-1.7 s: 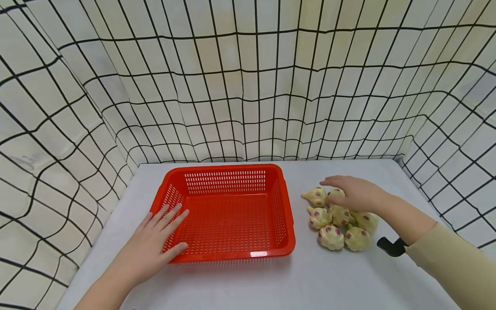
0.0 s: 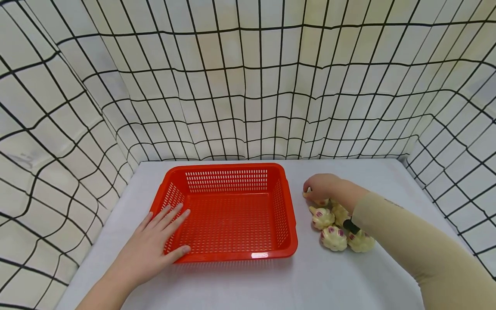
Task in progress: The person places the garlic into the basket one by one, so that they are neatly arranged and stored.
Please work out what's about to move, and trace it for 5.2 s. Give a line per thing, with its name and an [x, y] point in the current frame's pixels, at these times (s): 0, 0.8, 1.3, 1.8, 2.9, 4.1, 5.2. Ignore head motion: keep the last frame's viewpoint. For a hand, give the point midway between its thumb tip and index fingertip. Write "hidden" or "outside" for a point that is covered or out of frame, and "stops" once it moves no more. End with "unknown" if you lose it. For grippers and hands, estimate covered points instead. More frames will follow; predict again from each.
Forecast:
garlic bulb: [319, 200] [319, 189] [319, 178] [311, 172] [270, 177] [264, 196] [263, 197]
right hand: [294, 196] [296, 182] [296, 170] [293, 163] [254, 166] [255, 186] [251, 180]

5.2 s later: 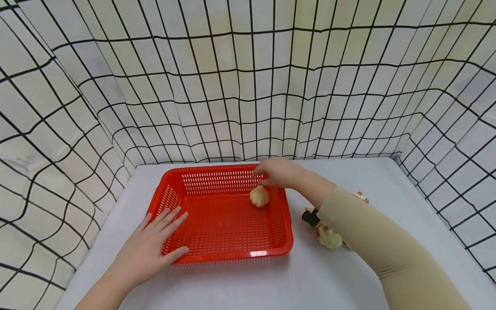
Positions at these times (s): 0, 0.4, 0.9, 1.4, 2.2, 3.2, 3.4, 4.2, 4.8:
right hand: [246, 180] [258, 174] [281, 177] [307, 185] [320, 193] [313, 193] stops

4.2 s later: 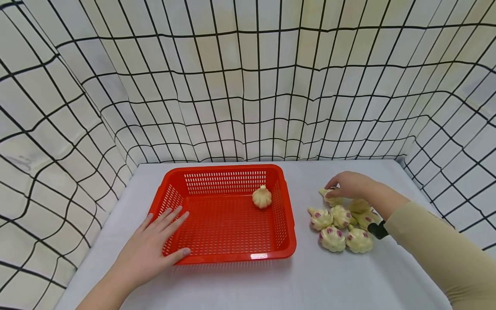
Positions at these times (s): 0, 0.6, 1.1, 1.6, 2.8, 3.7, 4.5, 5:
right hand: [315, 194] [317, 194] [314, 194] [315, 191] [321, 191] [321, 190] [321, 190] [322, 183]

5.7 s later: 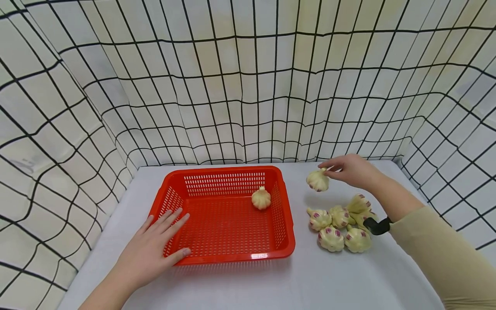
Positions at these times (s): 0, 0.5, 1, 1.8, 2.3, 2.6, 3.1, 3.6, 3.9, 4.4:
garlic bulb: [318, 181] [298, 178] [279, 185] [266, 206] [263, 214] [262, 217] stops
right hand: [312, 172] [293, 169] [273, 174] [255, 196] [254, 205] [254, 207] [252, 208] [252, 201] [259, 194] [287, 196]

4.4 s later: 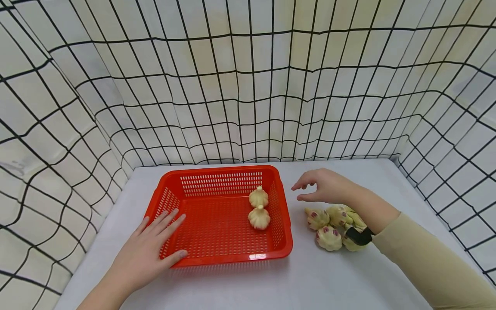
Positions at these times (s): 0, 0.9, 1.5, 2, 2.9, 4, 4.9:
garlic bulb: [317, 219] [317, 219] [315, 217] [316, 211] [316, 210] stops
right hand: [285, 196] [304, 214] [302, 217] [304, 210] [300, 212] stops

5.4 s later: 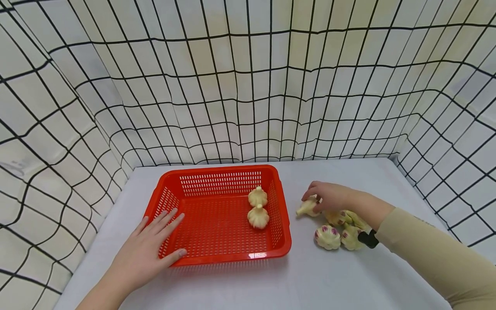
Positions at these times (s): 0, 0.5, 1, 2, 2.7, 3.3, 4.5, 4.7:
garlic bulb: [312, 207] [313, 206] [314, 205] [314, 205] [314, 205] [313, 198] [288, 190] [280, 194]
right hand: [297, 207] [302, 203] [305, 201] [304, 203] [303, 202] [301, 191] [280, 181] [272, 185]

